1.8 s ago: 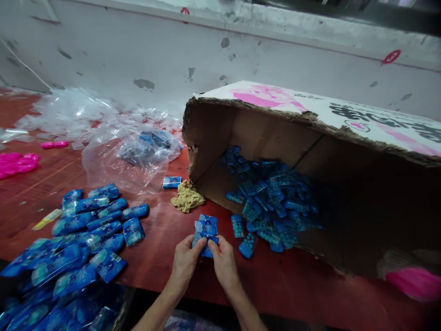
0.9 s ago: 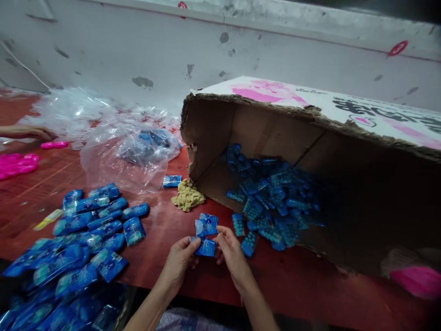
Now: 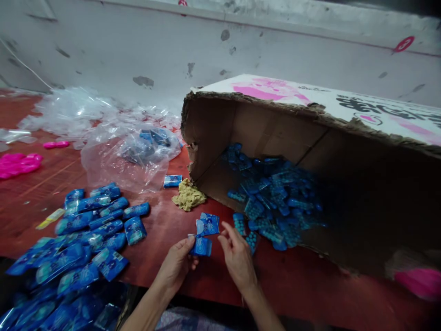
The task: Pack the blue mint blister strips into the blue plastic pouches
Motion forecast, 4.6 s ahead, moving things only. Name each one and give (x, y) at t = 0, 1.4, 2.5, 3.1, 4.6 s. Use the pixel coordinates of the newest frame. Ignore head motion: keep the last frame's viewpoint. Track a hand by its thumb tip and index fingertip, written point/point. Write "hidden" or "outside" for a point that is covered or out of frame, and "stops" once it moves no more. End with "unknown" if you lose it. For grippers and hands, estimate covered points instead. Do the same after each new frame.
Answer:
blue mint blister strip: (239, 223) (221, 241) (220, 245) (218, 248) (206, 255)
left hand: (196, 238)/(198, 246) (195, 239)/(196, 247) (193, 237)/(194, 244) (192, 235)/(193, 244) (202, 242)/(208, 241)
right hand: (221, 235)/(219, 223) (222, 244)/(229, 228) (217, 254)/(233, 241) (216, 259)/(231, 245) (207, 270)/(220, 237)

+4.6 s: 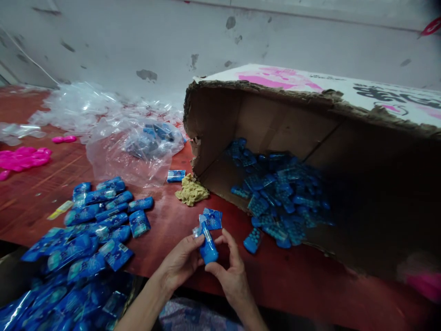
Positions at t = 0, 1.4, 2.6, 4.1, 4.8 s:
blue plastic pouch: (206, 242) (125, 215) (114, 218) stops
blue plastic pouch: hidden (210, 222) (210, 222) (210, 235) (214, 238)
left hand: (205, 237)/(210, 236) (141, 217)/(129, 205) (191, 197)/(191, 196) (211, 232)/(212, 236) (212, 237)/(210, 244)
right hand: (209, 264)/(223, 233) (219, 231)/(214, 218) (209, 209)/(206, 202) (215, 230)/(214, 239) (223, 229)/(223, 222)

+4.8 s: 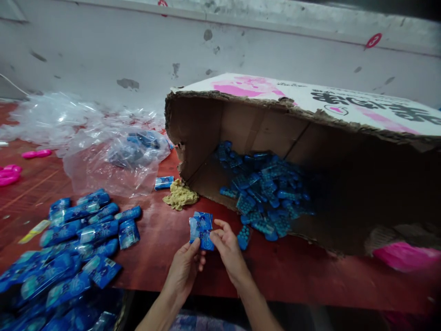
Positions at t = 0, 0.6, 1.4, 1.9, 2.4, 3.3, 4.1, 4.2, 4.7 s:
blue plastic pouch: (205, 240) (201, 241) (205, 245) (205, 246) (208, 246) (212, 251) (214, 252) (213, 251) (204, 244)
blue mint blister strip: (243, 237) (239, 238) (234, 230) (234, 230) (234, 230) (234, 230) (234, 230) (234, 230) (226, 236)
left hand: (202, 239)/(201, 246) (194, 241)/(196, 242) (200, 245)/(204, 249) (200, 245)/(201, 246) (205, 247)/(205, 246) (206, 250)/(206, 252) (208, 250)/(208, 253) (206, 249)/(207, 253) (196, 246)/(198, 248)
right hand: (212, 230)/(212, 223) (243, 238)/(244, 228) (213, 242)/(214, 224) (212, 247)/(217, 223) (217, 250)/(220, 223) (219, 249)/(225, 226) (214, 249)/(212, 238) (215, 250)/(211, 238) (225, 233)/(228, 220)

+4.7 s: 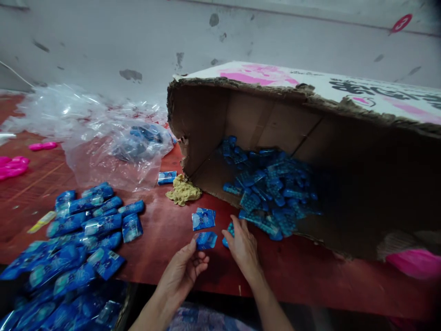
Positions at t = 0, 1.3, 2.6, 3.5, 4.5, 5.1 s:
blue plastic pouch: (206, 241) (201, 240) (201, 245) (209, 250) (98, 229) (93, 244)
blue mint blister strip: (229, 234) (222, 250) (212, 255) (217, 258) hidden hidden
left hand: (198, 242)/(200, 245) (196, 241)/(192, 245) (203, 240)/(206, 241) (212, 250)/(219, 244) (117, 228)/(87, 218) (198, 231)/(195, 227)
right hand: (228, 230)/(231, 218) (223, 259)/(216, 239) (213, 258)/(215, 242) (220, 263)/(218, 234) (209, 221)/(205, 214) (209, 229)/(205, 228)

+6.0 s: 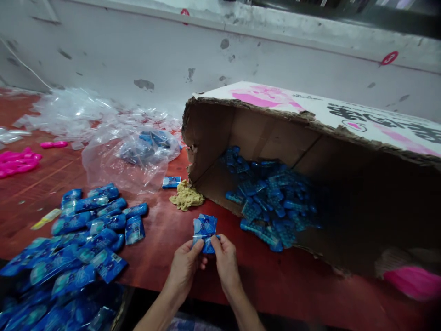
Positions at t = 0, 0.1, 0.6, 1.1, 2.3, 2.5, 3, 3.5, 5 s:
blue plastic pouch: (206, 244) (206, 246) (208, 246) (206, 248) (203, 249) (201, 247) (200, 246) (199, 244) (205, 253)
blue mint blister strip: hidden hidden (254, 227) (254, 227) (227, 241) (225, 243) (224, 245) (223, 247) (213, 265)
left hand: (207, 241)/(207, 245) (206, 241)/(205, 247) (205, 246)/(206, 251) (202, 243)/(201, 250) (198, 243)/(200, 251) (196, 243)/(199, 251) (194, 242)/(197, 251) (194, 241)/(196, 250) (207, 254)/(214, 247)
right hand: (212, 237)/(209, 248) (213, 237)/(211, 251) (213, 245)/(214, 235) (232, 237)/(229, 227) (232, 244)/(233, 227) (230, 249)/(234, 230) (228, 254)/(235, 234) (224, 261)/(234, 242) (219, 279)/(220, 238)

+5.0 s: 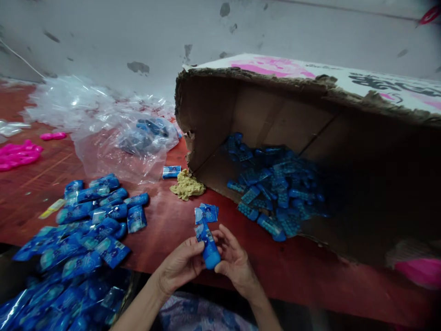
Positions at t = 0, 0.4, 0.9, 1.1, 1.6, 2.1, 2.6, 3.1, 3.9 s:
blue plastic pouch: (206, 241) (208, 244) (208, 239) (203, 240) (138, 184) (138, 184) (138, 184) (133, 189) (114, 210)
pile of filled blue pouches: (88, 226) (88, 226) (88, 226) (88, 226) (88, 226) (88, 226) (88, 226) (92, 231) (65, 252)
left hand: (207, 243)/(214, 236) (210, 244)/(216, 243) (212, 242)/(221, 234) (205, 239)/(213, 239) (156, 220)/(163, 215) (179, 198)/(178, 186) (160, 198)/(157, 189) (100, 179)/(104, 181) (79, 214)/(87, 204)
right hand: (218, 268)/(220, 227) (219, 257)/(223, 227) (220, 249)/(223, 224) (215, 248)/(216, 228) (211, 219)/(208, 209) (195, 190)/(192, 191) (187, 199)/(186, 187) (115, 220)/(130, 192) (74, 256)/(92, 226)

